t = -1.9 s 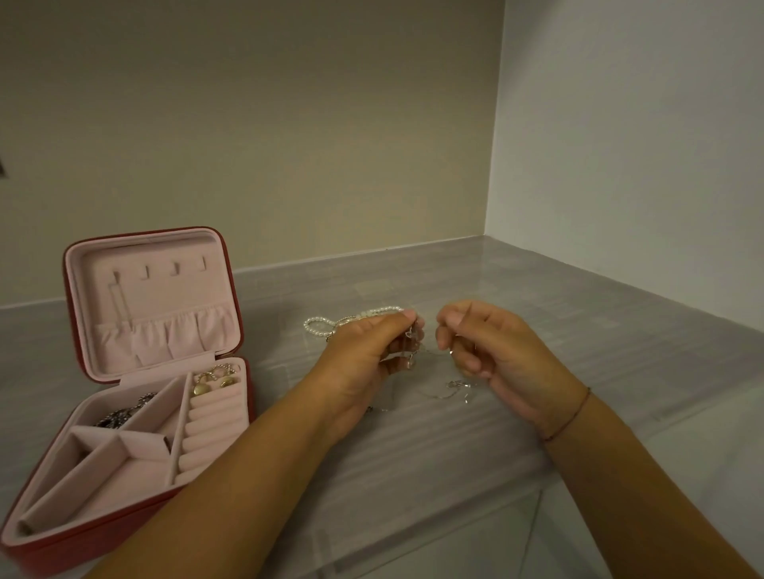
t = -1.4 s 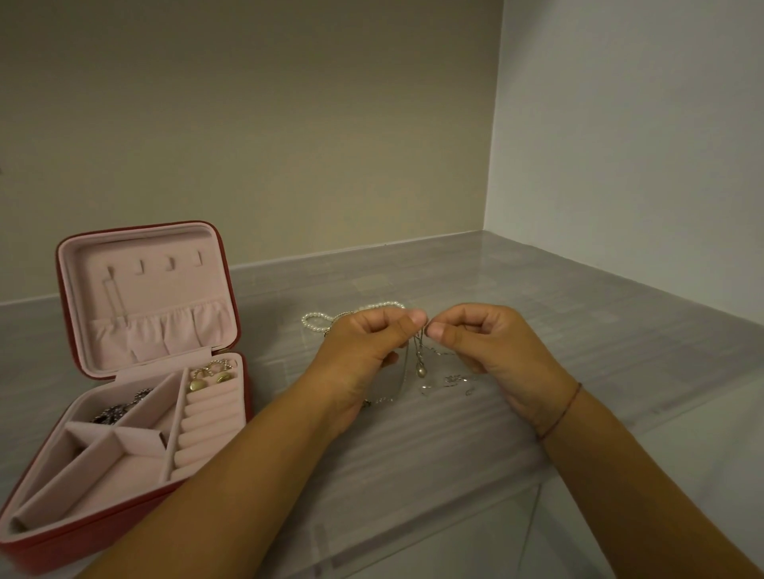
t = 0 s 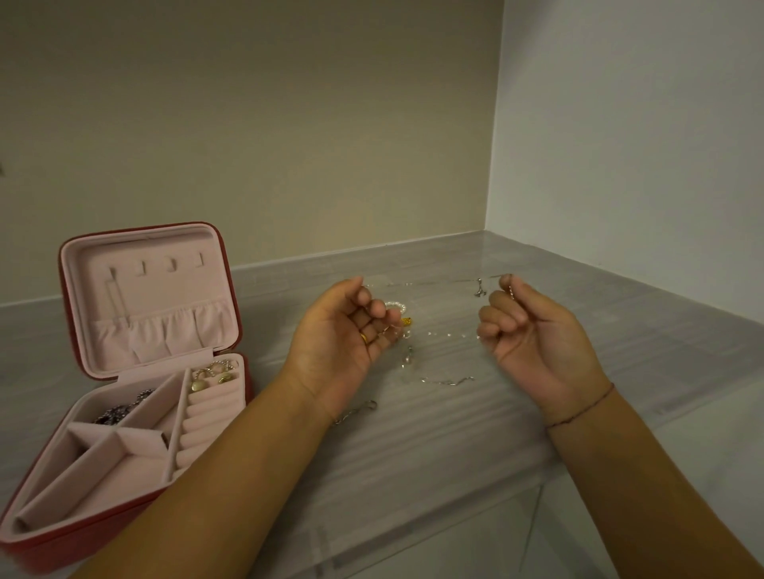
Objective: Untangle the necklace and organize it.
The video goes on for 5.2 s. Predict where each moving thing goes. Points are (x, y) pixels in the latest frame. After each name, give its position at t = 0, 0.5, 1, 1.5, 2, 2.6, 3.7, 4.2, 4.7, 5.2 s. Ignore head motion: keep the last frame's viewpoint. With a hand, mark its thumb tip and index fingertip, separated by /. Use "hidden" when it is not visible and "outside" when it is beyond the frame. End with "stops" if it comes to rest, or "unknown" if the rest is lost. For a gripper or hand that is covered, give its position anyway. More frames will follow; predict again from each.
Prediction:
tangled thin silver necklace with pendants: (432, 334) (443, 331) (451, 345) (411, 366) (434, 370) (448, 356) (437, 363) (437, 354) (449, 369) (450, 376)
left hand: (367, 279)/(365, 301) (376, 293)/(384, 305) (398, 298)/(420, 283) (406, 297)/(425, 270) (390, 297)/(383, 262) (443, 351)/(436, 316) (397, 307)/(394, 320) (371, 273)/(389, 283) (389, 314)/(404, 318) (395, 328)/(406, 340)
right hand: (506, 279)/(507, 283) (514, 266)/(513, 268) (496, 310)/(494, 317) (409, 382)/(422, 368) (443, 353)/(432, 335) (452, 314)/(444, 293) (465, 308)/(461, 300) (476, 326)/(477, 326) (539, 287)/(532, 296) (561, 304)/(546, 305)

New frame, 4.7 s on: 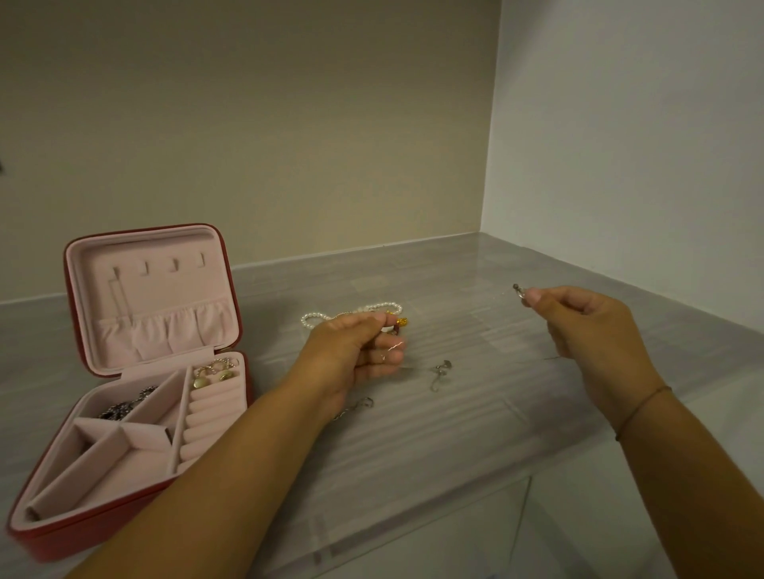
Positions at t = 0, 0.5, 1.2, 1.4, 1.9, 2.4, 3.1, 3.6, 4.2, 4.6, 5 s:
left hand: (385, 314)/(400, 318) (391, 328)/(402, 340) (403, 365)/(399, 342) (409, 375)/(406, 348) (407, 359)/(406, 335) (438, 357)/(436, 345) (438, 357)/(444, 357) (426, 331)/(436, 340) (425, 330)/(432, 342) (430, 337)/(435, 338) (426, 342)/(433, 336)
right hand: (530, 289)/(523, 298) (550, 306)/(536, 307) (582, 295)/(580, 301) (557, 326)/(546, 332) (444, 364)/(447, 362) (427, 330)/(424, 340) (448, 333)/(444, 321) (430, 335)/(438, 329) (424, 346)/(431, 339) (433, 340)/(432, 334) (432, 342)/(433, 341)

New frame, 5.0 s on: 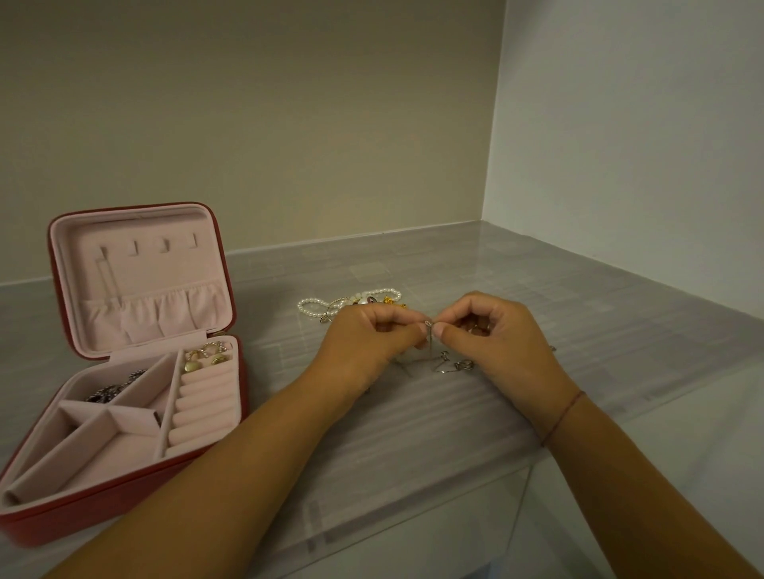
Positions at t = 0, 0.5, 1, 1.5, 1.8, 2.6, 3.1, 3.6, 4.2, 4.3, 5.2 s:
tangled thin silver necklace with pendants: (434, 346) (438, 338) (436, 343) (426, 344) (431, 344) (438, 350) (439, 354) (446, 348) (434, 334) (442, 331) (454, 343)
left hand: (426, 327)/(433, 320) (411, 310)/(419, 309) (411, 308)/(415, 305) (418, 301)/(423, 298) (426, 306)/(433, 303) (434, 332)/(438, 320) (428, 319)/(436, 339) (440, 331)/(441, 340) (409, 286)/(414, 312) (413, 290)/(413, 323) (457, 330)/(457, 332)
right hand: (432, 326)/(433, 326) (454, 310)/(455, 313) (443, 329)/(446, 328) (431, 324)/(428, 322) (430, 326)/(425, 315) (435, 325)/(430, 327) (440, 314)/(434, 324) (465, 298)/(468, 312) (454, 308)/(448, 318) (461, 303)/(460, 315) (453, 306)/(443, 319)

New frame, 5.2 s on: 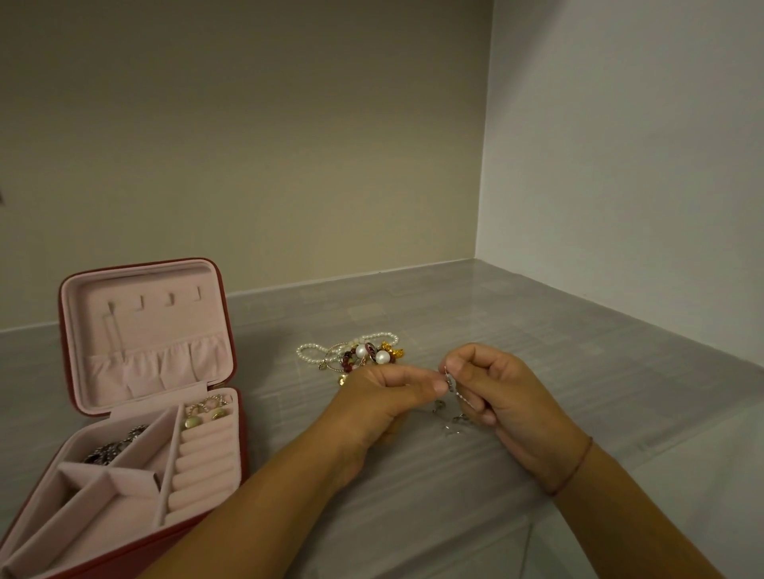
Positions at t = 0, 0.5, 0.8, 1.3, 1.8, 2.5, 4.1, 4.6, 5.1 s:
tangled thin silver necklace with pendants: (450, 396) (447, 389) (434, 386) (434, 405) (437, 399) (439, 381) (452, 368) stops
left hand: (452, 384)/(452, 384) (433, 368)/(439, 374) (410, 350)/(423, 357) (423, 356)/(434, 379) (428, 355)/(441, 381) (431, 358)/(441, 372) (412, 344)/(420, 357) (401, 349)/(407, 357) (385, 339)/(398, 345)
right hand: (447, 360)/(438, 372) (448, 359)/(439, 365) (451, 358)/(444, 368) (440, 357)/(437, 374) (438, 368)/(441, 377) (473, 328)/(468, 337) (553, 331)/(513, 300) unknown

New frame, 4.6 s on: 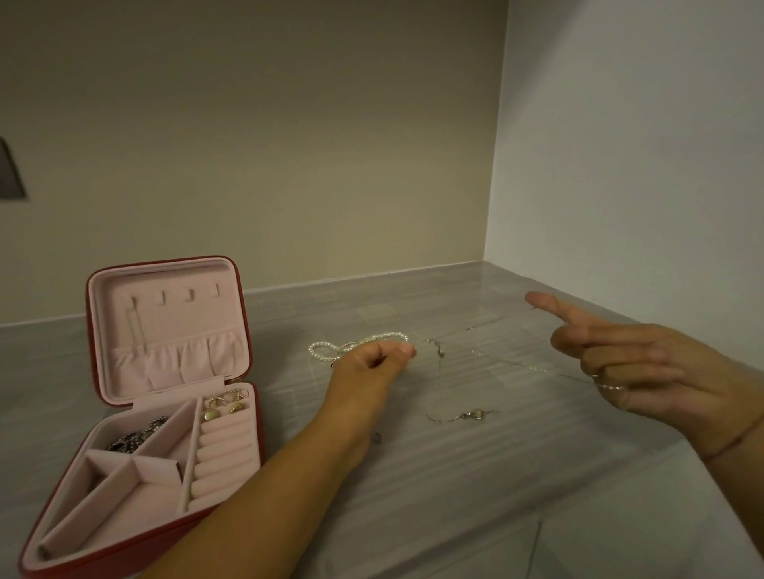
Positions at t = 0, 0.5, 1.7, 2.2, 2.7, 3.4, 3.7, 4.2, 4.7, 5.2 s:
tangled thin silver necklace with pendants: (460, 364) (462, 369) (441, 378) (452, 375) (451, 380) (465, 390) (472, 388) (460, 388) (462, 384) (471, 389)
left hand: (414, 349)/(420, 357) (399, 339)/(412, 345) (407, 331)/(422, 337) (398, 337)/(414, 348) (409, 343)/(433, 357) (422, 362)/(417, 373) (474, 385)/(472, 384) (455, 376)/(460, 382) (458, 386)/(462, 411) (466, 398)/(433, 401)

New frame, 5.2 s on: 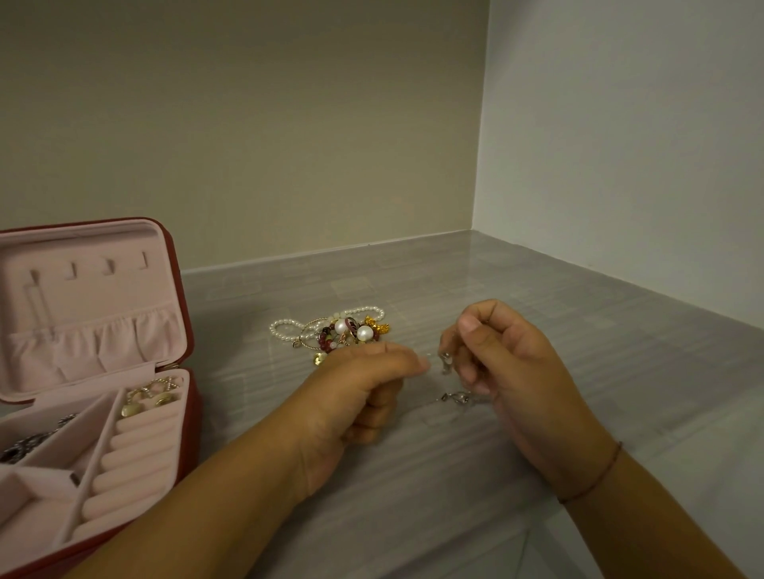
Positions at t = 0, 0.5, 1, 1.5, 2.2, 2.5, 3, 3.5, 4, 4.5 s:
tangled thin silver necklace with pendants: (446, 368) (449, 374) (459, 374) (458, 357) (462, 363) (459, 364) (437, 327) (425, 330) (429, 317) (419, 328)
left hand: (440, 379)/(398, 385) (444, 369)/(444, 379) (417, 398)/(474, 387) (415, 339)/(416, 360) (436, 356)/(441, 363) (411, 346)/(435, 357) (447, 338)/(436, 323) (398, 306)/(410, 323) (397, 299)/(396, 317) (395, 307)/(401, 318)
right hand: (456, 320)/(454, 334) (463, 319)/(459, 330) (458, 316)/(453, 327) (474, 318)/(467, 327) (478, 312)/(473, 324) (479, 305)/(474, 316) (425, 263)/(422, 276) (436, 259)/(437, 273) (433, 288)/(445, 297) (413, 309)/(406, 302)

